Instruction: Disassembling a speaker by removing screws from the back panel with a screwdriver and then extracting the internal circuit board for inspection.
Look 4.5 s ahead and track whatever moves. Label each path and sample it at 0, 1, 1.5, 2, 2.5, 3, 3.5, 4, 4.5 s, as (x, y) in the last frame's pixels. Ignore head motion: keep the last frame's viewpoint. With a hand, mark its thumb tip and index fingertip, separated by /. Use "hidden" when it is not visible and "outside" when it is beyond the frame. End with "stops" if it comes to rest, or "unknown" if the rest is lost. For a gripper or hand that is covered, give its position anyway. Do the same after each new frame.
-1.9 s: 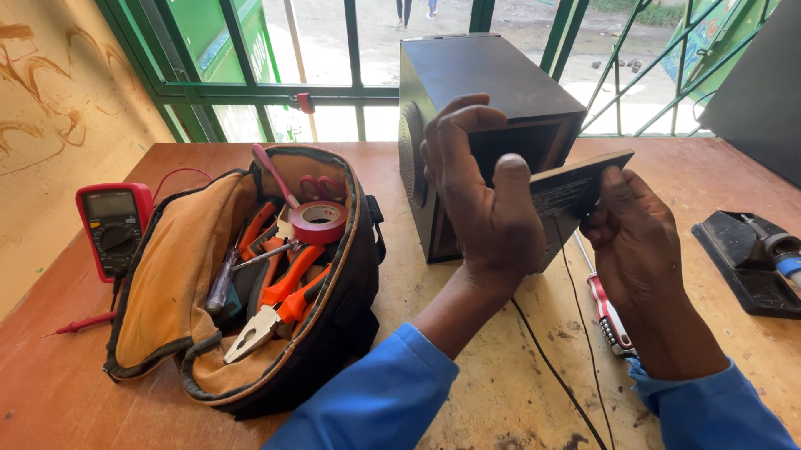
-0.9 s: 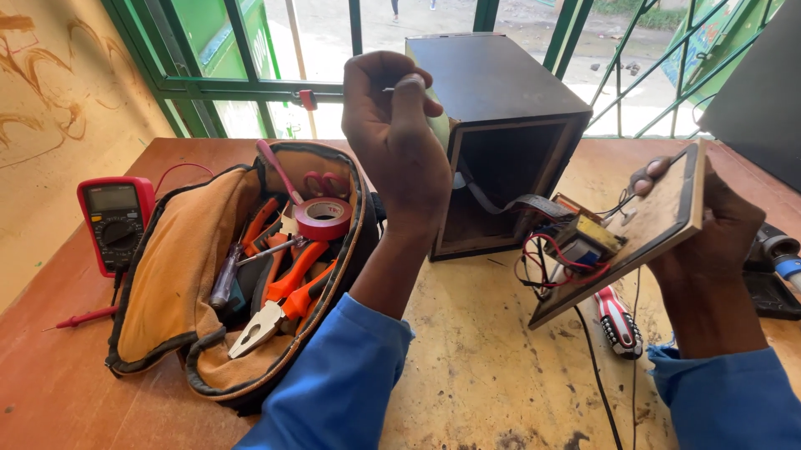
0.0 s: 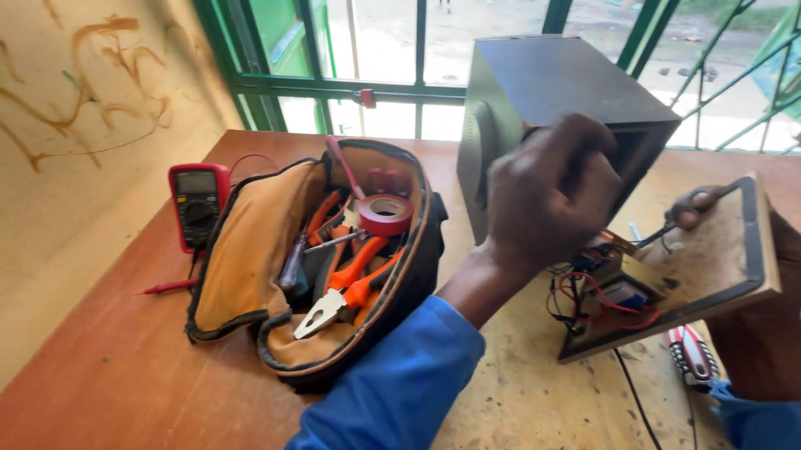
speaker back panel with circuit board: (670, 273) (721, 258) (691, 263) (688, 262) (695, 278) (693, 288) (696, 286) (690, 284) (750, 297)
black speaker cabinet: (557, 112) (566, 143) (580, 130) stops
grey ribbon cable: (591, 215) (591, 215) (591, 215) (575, 202) (562, 192) (550, 183) (552, 185) (550, 188) (560, 193)
left hand: (593, 156)/(604, 157) (514, 116)/(522, 116) (579, 171)/(589, 158) (615, 237)/(597, 231) (641, 230)/(598, 242) (633, 222)/(607, 253) (634, 222)/(615, 253) (626, 227)/(606, 257) (581, 186)/(563, 179)
right hand: (760, 205)/(699, 198) outside/(773, 191) outside/(734, 197) (800, 201)/(728, 198) outside/(730, 229) outside/(728, 231) outside/(731, 227) outside/(729, 232) outside/(795, 236)

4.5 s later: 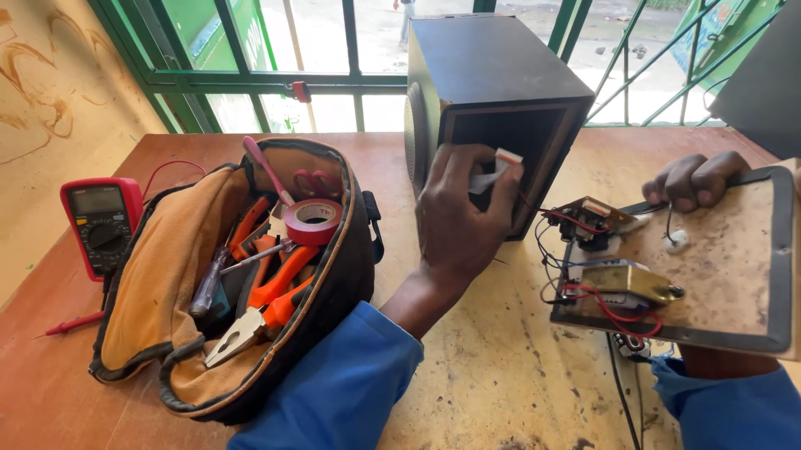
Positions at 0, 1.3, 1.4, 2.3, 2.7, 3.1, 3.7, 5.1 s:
speaker back panel with circuit board: (676, 262) (663, 272) (660, 273) (611, 248) (610, 253) (606, 255) (607, 261) (660, 261)
grey ribbon cable: (488, 177) hidden hidden hidden hidden hidden hidden (472, 202)
left hand: (511, 168)/(495, 163) (570, 247)/(564, 239) (569, 245)/(565, 240) (563, 231)/(562, 217) (555, 226)/(553, 224) (555, 231)/(554, 224) (548, 243)/(549, 232) (490, 217)/(481, 197)
right hand: (747, 193)/(710, 201) (778, 211)/(698, 219) (774, 200)/(692, 214) (691, 161)/(634, 189) (685, 172)/(644, 199) (675, 180)/(645, 202) (677, 194)/(645, 209) (726, 194)/(703, 193)

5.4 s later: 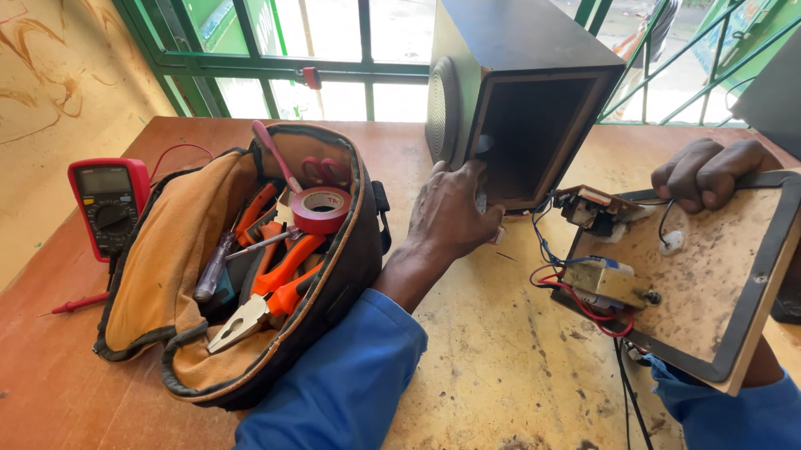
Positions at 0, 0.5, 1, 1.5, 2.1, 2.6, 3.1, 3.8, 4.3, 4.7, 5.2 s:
speaker back panel with circuit board: (673, 269) (662, 278) (670, 273) (665, 257) (643, 263) (579, 243) (544, 231) (547, 225) (537, 231) (531, 249) (531, 242)
left hand: (500, 209)/(485, 169) (486, 200)/(482, 161) (512, 193)/(520, 207) (521, 198)/(520, 225) (497, 229)/(500, 243) (456, 201)/(461, 218) (451, 200)/(455, 207) (467, 214)/(464, 205) (489, 238)/(477, 229) (506, 274)/(494, 264) (493, 263)/(488, 247)
right hand: (737, 212)/(718, 197) (779, 200)/(701, 199) (761, 224)/(703, 198) (736, 184)/(700, 196) (718, 171)/(661, 181) (665, 148)/(596, 163) (643, 143)/(606, 162) (664, 157)/(617, 168) (622, 159)/(580, 173) (579, 158)/(573, 146) (545, 197)/(576, 144)

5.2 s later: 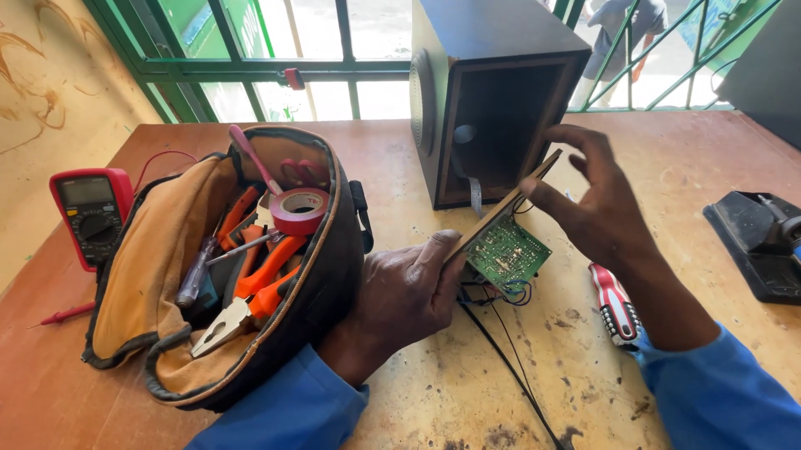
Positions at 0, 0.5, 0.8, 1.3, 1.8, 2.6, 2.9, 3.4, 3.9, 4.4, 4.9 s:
speaker back panel with circuit board: (503, 235) (495, 234) (488, 233) (467, 216) (465, 221) (481, 222) (484, 224) (486, 225) (476, 226) (477, 232) (476, 239)
left hand: (467, 257)/(461, 241) (458, 255)/(455, 239) (454, 250)/(450, 231) (428, 228)/(424, 220) (427, 227)/(427, 214) (454, 247)/(453, 223) (458, 247)/(461, 200) (462, 255)/(460, 202) (452, 250)/(451, 210) (455, 263)/(470, 231) (463, 281)/(472, 246)
right hand: (517, 189)/(547, 135) (507, 242)/(507, 172) (502, 256)/(496, 173) (537, 185)/(520, 183) (507, 238)/(503, 214) (494, 235)/(490, 218) (504, 244)/(490, 227) (524, 206)/(508, 205) (521, 213)/(503, 209) (534, 258)/(514, 213) (506, 267)/(492, 217)

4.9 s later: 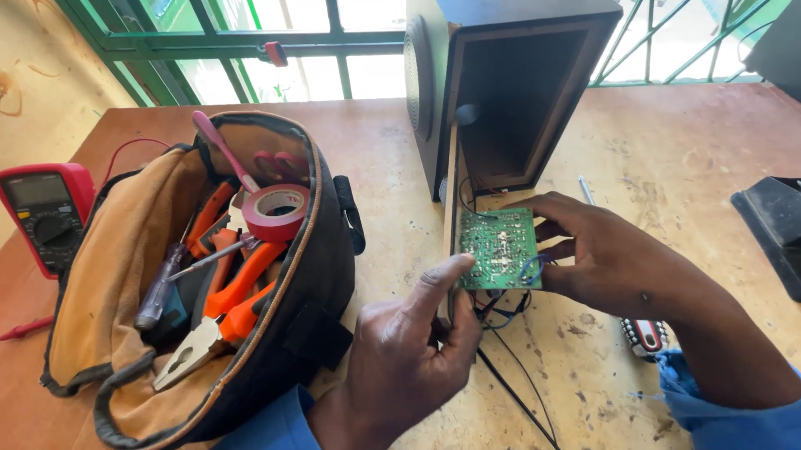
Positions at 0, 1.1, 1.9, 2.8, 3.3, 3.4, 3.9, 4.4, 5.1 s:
speaker back panel with circuit board: (478, 245) (469, 251) (474, 254) (473, 256) (473, 258) (472, 258) (498, 266) (480, 271) (493, 272)
left hand: (464, 298)/(474, 259) (457, 296)/(458, 258) (452, 292)/(453, 255) (441, 282)/(444, 248) (432, 268)/(442, 244) (429, 265)/(432, 242) (443, 295)/(465, 274) (417, 293)/(451, 282) (417, 312)/(459, 287)
right hand: (513, 274)/(497, 215) (481, 301)/(501, 238) (487, 314)/(515, 238) (509, 319)/(525, 225) (511, 303)/(533, 218) (510, 306)/(531, 218) (592, 165)/(584, 158) (546, 238)/(543, 217) (551, 265)/(527, 292)

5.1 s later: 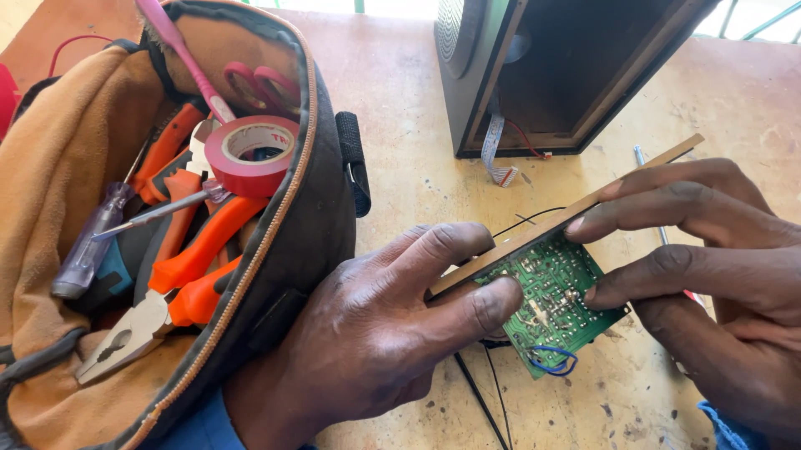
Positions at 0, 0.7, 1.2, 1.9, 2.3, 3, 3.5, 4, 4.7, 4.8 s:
speaker back panel with circuit board: (548, 273) (517, 216) (488, 207) (502, 217) (554, 245) (571, 274) (560, 295) stops
red and white screwdriver: (691, 300) (691, 300) (691, 300) (677, 302) (576, 348) (578, 380) (574, 399) (574, 399) hidden hidden
black and tan tool bag: (163, 231) (163, 231) (163, 231) (163, 231) (163, 231) (163, 231) (163, 231) (163, 231) (244, 236) (243, 236)
left hand: (436, 310)/(502, 291) (431, 254)/(461, 231) (376, 227)/(421, 197) (408, 248)/(447, 213) (497, 342)/(531, 312) (579, 411)/(589, 358) outside/(574, 350) (7, 239)/(9, 200) (45, 220)/(117, 125) (109, 325)/(151, 134)
right hand: (630, 272)/(591, 304) (586, 268)/(579, 273) (493, 393)/(508, 385) (652, 280)/(678, 279) (611, 265)/(583, 263) (595, 261)/(579, 247) (612, 218)/(616, 232) (670, 64)/(656, 108) (343, 286)/(333, 245) (339, 283)/(344, 258)

